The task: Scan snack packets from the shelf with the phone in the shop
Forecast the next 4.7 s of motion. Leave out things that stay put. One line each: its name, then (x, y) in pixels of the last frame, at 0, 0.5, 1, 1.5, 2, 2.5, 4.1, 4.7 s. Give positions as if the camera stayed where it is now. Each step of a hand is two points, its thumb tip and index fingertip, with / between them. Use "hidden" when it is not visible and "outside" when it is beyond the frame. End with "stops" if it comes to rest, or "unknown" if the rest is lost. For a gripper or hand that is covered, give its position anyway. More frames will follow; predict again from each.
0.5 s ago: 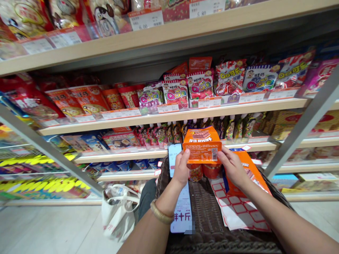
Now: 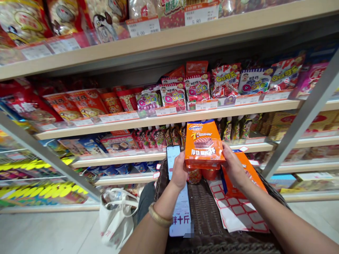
orange and blue Ovaltine wafer packet: (203, 144) (204, 145) (209, 148) (213, 151) (213, 152) (213, 152) (210, 188) (202, 187)
left hand: (182, 151)/(195, 150) (184, 150)/(194, 149) (200, 159)/(199, 147) (203, 163)/(203, 148) (203, 163)/(203, 148) (204, 163)/(203, 150) (202, 200)/(203, 184) (187, 193)/(194, 188)
right hand: (222, 149)/(212, 142) (219, 149)/(212, 145) (220, 150)/(215, 143) (220, 148)/(218, 138) (220, 148)/(219, 137) (220, 148)/(218, 138) (223, 187)/(217, 173) (232, 214)/(225, 186)

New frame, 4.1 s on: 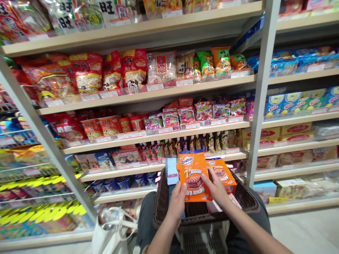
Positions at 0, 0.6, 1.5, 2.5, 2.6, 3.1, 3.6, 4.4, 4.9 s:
orange and blue Ovaltine wafer packet: (194, 177) (190, 178) (182, 187) (179, 187) (183, 187) (189, 176) (188, 175) (192, 180) (198, 184)
left hand: (189, 182)/(190, 176) (180, 181)/(185, 181) (182, 187)/(189, 186) (182, 183)/(189, 183) (184, 184)/(190, 184) (182, 183)/(183, 180) (187, 189)/(182, 180) (190, 191)/(181, 179) (195, 194)/(188, 181)
right hand: (201, 174)/(199, 169) (207, 192)/(204, 176) (198, 216)/(191, 191) (197, 213)/(191, 193) (195, 215)/(193, 187) (203, 191)/(202, 176) (202, 190)/(198, 180) (244, 164)/(244, 164) (231, 162)/(232, 167)

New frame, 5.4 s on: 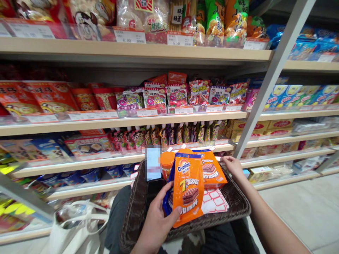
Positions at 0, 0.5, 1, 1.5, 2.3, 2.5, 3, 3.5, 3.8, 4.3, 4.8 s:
orange and blue Ovaltine wafer packet: (186, 189) (187, 189) (187, 190) (188, 192) (190, 195) (190, 195) (191, 196) (191, 193) (190, 188) (195, 191) (224, 197)
small white red-edged label sticker: (223, 156) (229, 149) (210, 159) (209, 159) (212, 162) (213, 162) (215, 163) (216, 163) (220, 163) (238, 174) (279, 207)
left hand: (181, 203)/(173, 183) (180, 204)/(172, 183) (179, 205)/(172, 184) (179, 207)/(172, 185) (180, 212)/(175, 187) (182, 213)/(177, 188) (181, 215)/(178, 189) (181, 209)/(176, 187) (178, 202)/(170, 181) (173, 196)/(171, 182) (199, 193)/(193, 181)

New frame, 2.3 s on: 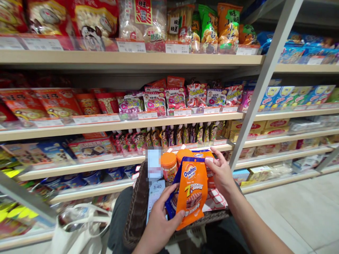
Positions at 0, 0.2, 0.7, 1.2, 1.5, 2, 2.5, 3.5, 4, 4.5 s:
orange and blue Ovaltine wafer packet: (190, 193) (190, 193) (191, 194) (190, 191) (189, 186) (193, 188) (222, 194) (218, 201) (216, 198) (214, 195)
small white red-edged label sticker: (209, 160) (210, 160) (211, 161) (211, 161) (214, 160) (228, 169) (266, 198) (250, 192) (251, 196) (246, 193)
left hand: (180, 209)/(175, 186) (182, 210)/(177, 186) (181, 211)/(178, 187) (181, 206)/(176, 185) (178, 198)/(170, 180) (173, 193)/(171, 180) (198, 190)/(192, 179) (208, 209)/(197, 179) (204, 210)/(191, 179) (200, 206)/(201, 185)
right hand: (206, 159)/(210, 147) (205, 159)/(209, 146) (207, 161)/(208, 148) (207, 160)/(207, 149) (208, 159)/(208, 147) (213, 171)/(208, 168) (246, 193)/(238, 185) (241, 198)/(238, 186) (235, 196)/(242, 180) (229, 191)/(233, 184)

